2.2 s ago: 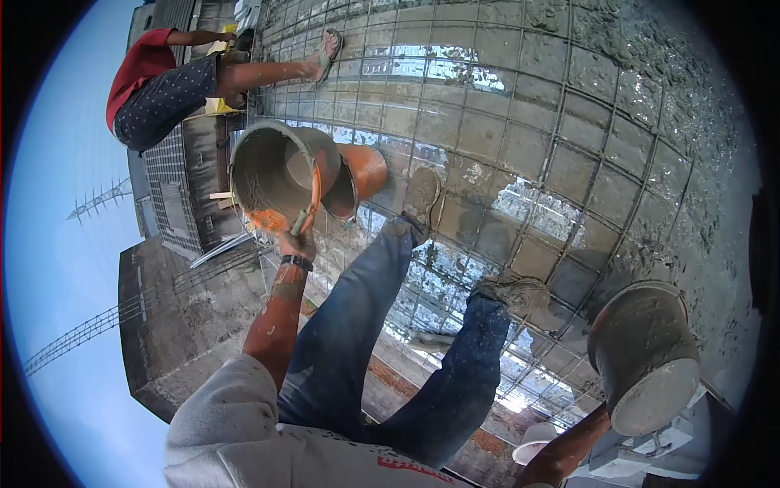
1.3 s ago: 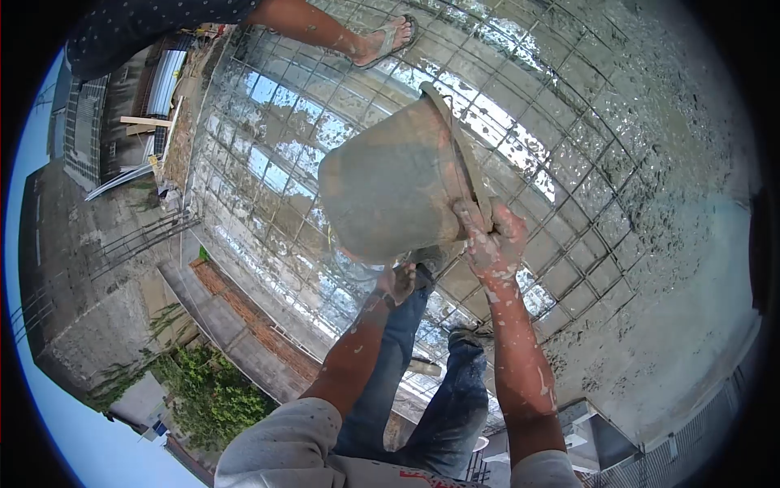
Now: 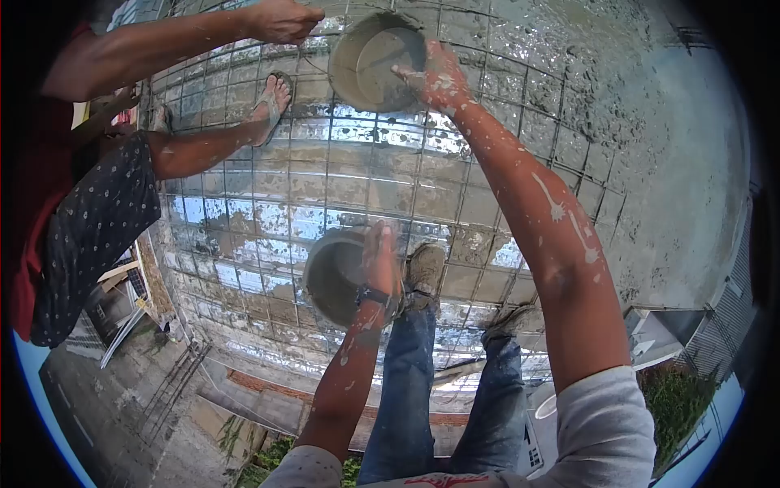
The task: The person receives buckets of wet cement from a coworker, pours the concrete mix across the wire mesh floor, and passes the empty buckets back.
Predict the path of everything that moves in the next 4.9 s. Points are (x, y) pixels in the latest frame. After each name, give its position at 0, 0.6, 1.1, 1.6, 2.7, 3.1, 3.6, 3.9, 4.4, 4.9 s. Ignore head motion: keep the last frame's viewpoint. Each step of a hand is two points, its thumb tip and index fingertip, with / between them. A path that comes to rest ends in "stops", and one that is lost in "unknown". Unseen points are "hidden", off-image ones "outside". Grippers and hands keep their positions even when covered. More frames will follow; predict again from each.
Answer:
cement-coated bucket: (379, 62) (470, 137) (558, 285) (597, 346) (425, 323) (341, 297) stops
cement-coated bucket: hidden hidden hidden hidden hidden hidden (134, 97) (134, 97) (464, 122) (484, 276)
left hand: (387, 233)/(384, 226) (419, 253)/(437, 252) (546, 276)/(534, 276) (626, 351)/(620, 344) (357, 388)/(373, 360) (332, 336)/(326, 332) (317, 332)/(300, 322) (313, 327)/(287, 318) (439, 339)/(438, 327) (480, 329)/(473, 324)
right hand: (398, 69)/(426, 48) (481, 189)/(492, 181) (559, 326)/(559, 323) (595, 352)/(587, 354) (478, 383)/(486, 371) (355, 369)/(349, 355) (436, 275)/(454, 248) (443, 161)/(478, 134) (458, 191)/(472, 177) (553, 343)/(558, 320)

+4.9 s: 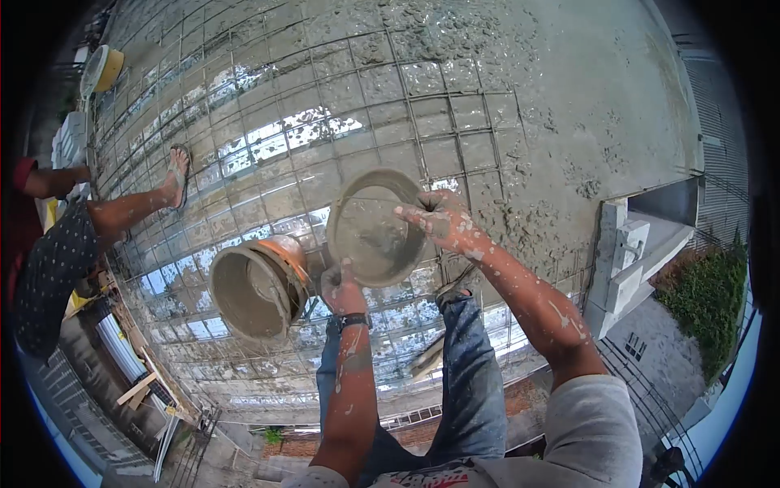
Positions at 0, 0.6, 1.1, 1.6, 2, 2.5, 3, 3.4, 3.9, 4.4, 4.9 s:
orange cement bucket: (285, 256) (285, 256) (285, 256) (285, 256) (285, 256) (277, 273) (270, 287) (229, 366) (185, 399) (153, 404) (133, 446)
cement-coated bucket: (378, 227) (496, 256) (568, 269) (430, 214) (429, 203) (236, 271) (232, 273) (186, 361) (141, 410) (120, 389) (103, 395)
left hand: (349, 262)/(347, 263) (584, 256)/(568, 256) (531, 253)/(522, 253) (483, 282)/(483, 287) (390, 322)/(392, 320) (241, 350)/(252, 343) (233, 329)/(247, 311) (173, 395)/(190, 385) (149, 434)/(150, 424) (127, 426)/(130, 421) (126, 468)/(125, 462)
right hand: (404, 229)/(412, 208) (550, 284)/(550, 283) (612, 281)/(596, 278) (546, 194)/(534, 203) (486, 201)/(471, 209) (209, 338)/(203, 332) (249, 317)/(248, 307) (177, 394)/(180, 377) (143, 427)/(140, 420) (121, 423)/(116, 418) (118, 459)/(113, 456)

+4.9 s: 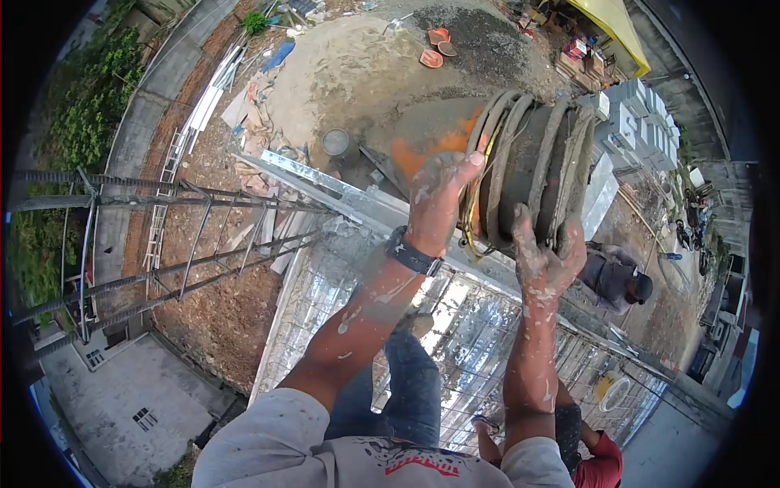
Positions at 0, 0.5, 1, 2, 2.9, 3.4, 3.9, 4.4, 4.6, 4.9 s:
white bucket with nails and tape measure: (253, 478) (253, 478) (253, 478) (253, 478) (253, 478) (253, 478) (253, 478) (253, 479) (254, 487) outside
left hand: (467, 157)/(473, 158) (334, 176)/(337, 177) (336, 266)/(330, 268) (449, 460)/(449, 450) outside outside outside outside outside outside
right hand: (520, 213)/(542, 212) (383, 143)/(397, 129) (397, 299)/(402, 298) outside outside outside outside (251, 479)/(253, 476) (250, 486)/(251, 483) outside

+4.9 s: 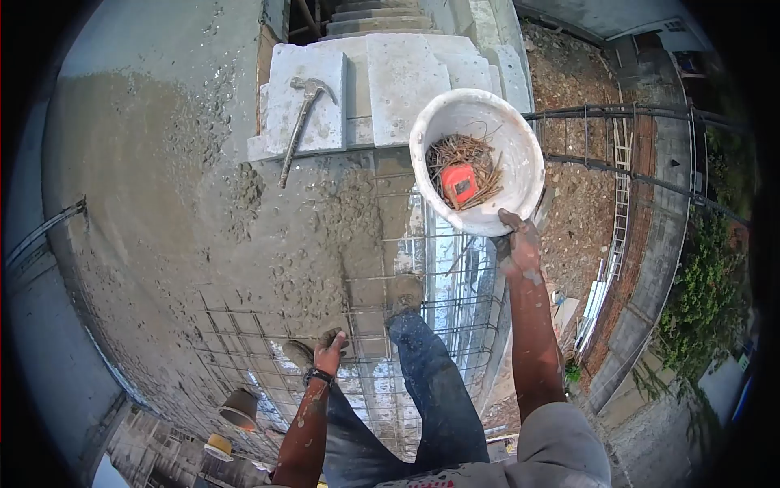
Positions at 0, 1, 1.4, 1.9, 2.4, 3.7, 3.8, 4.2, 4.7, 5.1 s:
orange bucket with yellow handle: (240, 409) (240, 409) (240, 409) (236, 421) (242, 403) (423, 283) (423, 279) (469, 240) (341, 320) (340, 327)
white bucket with nails and tape measure: (477, 161) (415, 68) stops
left hand: (341, 334)/(342, 333) (265, 405)/(277, 399) (283, 450)/(286, 445) (317, 448)/(322, 444) (257, 424)/(262, 422) (442, 287)/(444, 283) (427, 293)/(424, 287) (367, 357)/(365, 356) (375, 389)/(375, 384) (348, 418)/(351, 417)
right hand: (509, 212)/(501, 206) (324, 351)/(327, 346) (227, 416)/(220, 406) (236, 441)/(233, 436) (224, 449)/(228, 443) (448, 286)/(458, 272) (450, 287)/(457, 273) (499, 227)/(506, 225) (371, 292)/(366, 288) (354, 344)/(356, 331)

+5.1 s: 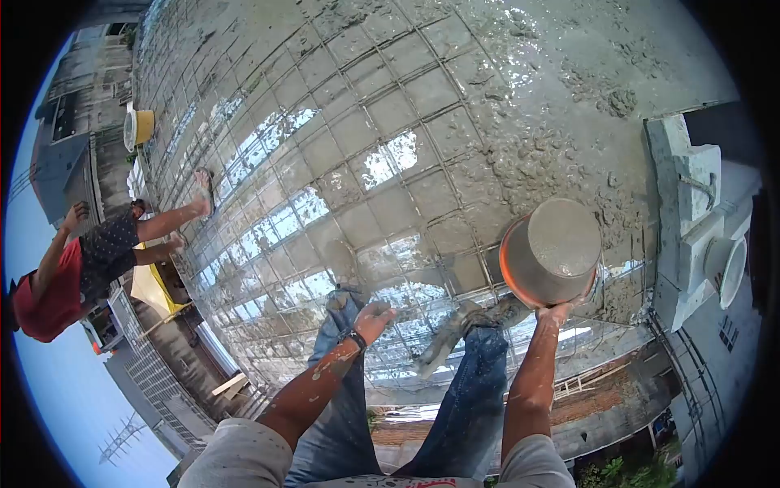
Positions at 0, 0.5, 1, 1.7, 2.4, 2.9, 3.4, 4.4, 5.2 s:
orange bucket with yellow handle: (551, 253) (325, 178) (249, 246) (249, 254) stops
left hand: (393, 311)/(390, 310) (275, 284)/(282, 282) (256, 283)/(260, 283) (248, 284)/(262, 289) (206, 339)/(214, 331) (194, 374)/(200, 366) (172, 365)/(178, 356) (184, 363)/(184, 349) (183, 375)/(181, 367)
right hand: (589, 295)/(572, 280) (314, 166)/(349, 171) (256, 286)/(254, 276) (328, 196)/(369, 179) outside outside outside outside outside

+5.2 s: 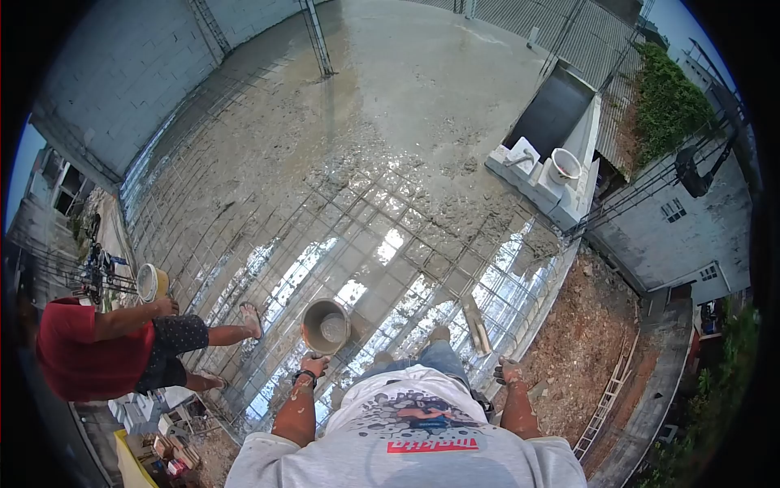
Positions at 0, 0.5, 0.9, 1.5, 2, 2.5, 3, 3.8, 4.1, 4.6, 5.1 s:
left hand: (328, 359)/(323, 357) (371, 329)/(365, 327) (392, 320)/(385, 319) (392, 312)/(390, 315) (390, 318)/(382, 318) (391, 306)/(384, 303) (360, 316)/(360, 308) (362, 324)/(360, 315) (363, 321)/(359, 313) (375, 308)/(374, 307) (371, 311)/(367, 310)
right hand: (500, 358)/(499, 361) (528, 326)/(527, 330) (535, 317)/(533, 322) (536, 309)/(534, 315) (527, 311)/(526, 318) (531, 326)/(528, 334) (518, 365)/(512, 373) (514, 378)/(506, 384) (515, 362)/(509, 369) (516, 353)/(512, 360) (516, 345)/(511, 355)

